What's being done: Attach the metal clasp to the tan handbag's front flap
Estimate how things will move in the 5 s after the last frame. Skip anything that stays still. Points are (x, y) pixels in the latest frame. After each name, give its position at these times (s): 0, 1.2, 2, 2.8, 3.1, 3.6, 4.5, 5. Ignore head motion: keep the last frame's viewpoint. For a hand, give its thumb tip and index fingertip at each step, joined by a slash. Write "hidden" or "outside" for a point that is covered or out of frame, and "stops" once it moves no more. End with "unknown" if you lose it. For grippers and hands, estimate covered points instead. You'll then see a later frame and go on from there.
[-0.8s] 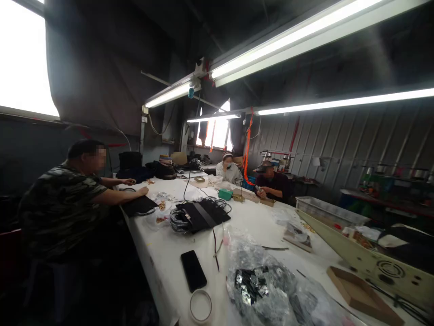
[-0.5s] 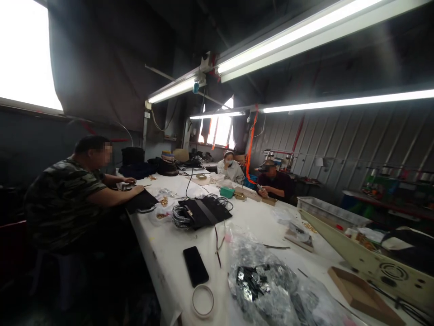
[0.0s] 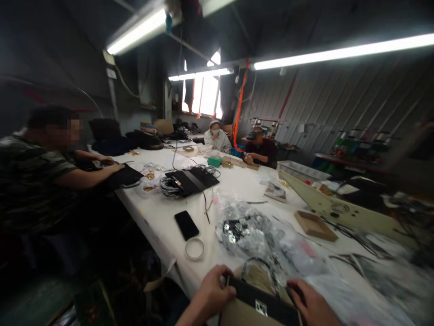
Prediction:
tan handbag with black trim: (259, 306) outside outside outside outside (256, 305) outside outside
right hand: (288, 289)/(284, 289) (294, 287)/(291, 282) (281, 304)/(278, 294) (237, 295)/(232, 287) (236, 296)/(231, 287) (237, 295)/(230, 288) (247, 287)/(244, 276) (237, 290)/(234, 283)

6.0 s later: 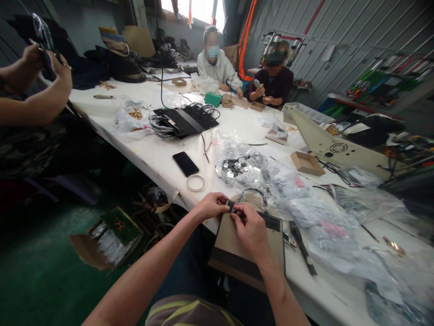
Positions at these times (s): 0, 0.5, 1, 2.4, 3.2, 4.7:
left hand: (230, 210)/(229, 205) (232, 211)/(231, 205) (232, 210)/(231, 205) (254, 201)/(250, 195) (252, 206)/(252, 202) (271, 222)/(274, 217)
right hand: (235, 215)/(234, 209) (237, 214)/(234, 209) (262, 222)/(259, 220) (271, 230)/(261, 225) (266, 230)/(254, 231) (281, 230)/(275, 226)

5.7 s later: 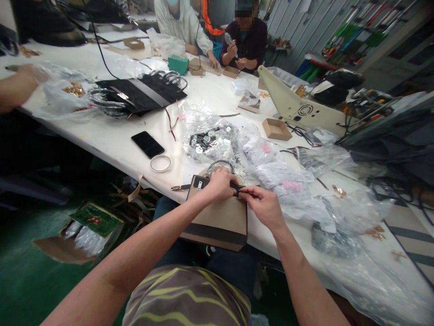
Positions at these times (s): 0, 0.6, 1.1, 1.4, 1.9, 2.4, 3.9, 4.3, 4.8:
dark flat metal hand tool: hidden hidden hidden hidden (261, 192) (297, 211) (246, 171) (252, 183) (257, 179)
right hand: (241, 193)/(241, 191) (241, 194)/(238, 190) (241, 196)/(238, 192) (240, 196)/(236, 189) (257, 190)/(258, 187) (293, 187)/(290, 204) (243, 149)/(250, 169) (259, 157)/(255, 181) (259, 146)/(261, 171)

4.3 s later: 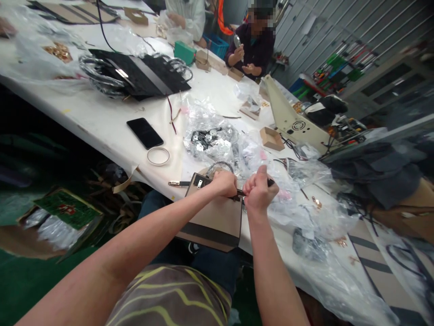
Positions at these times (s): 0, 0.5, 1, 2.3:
dark flat metal hand tool: (258, 188) (261, 185) (254, 178) (262, 186)
right hand: (270, 164)/(260, 187) (270, 154)/(265, 178) (253, 156)/(252, 177) (253, 180)/(257, 179)

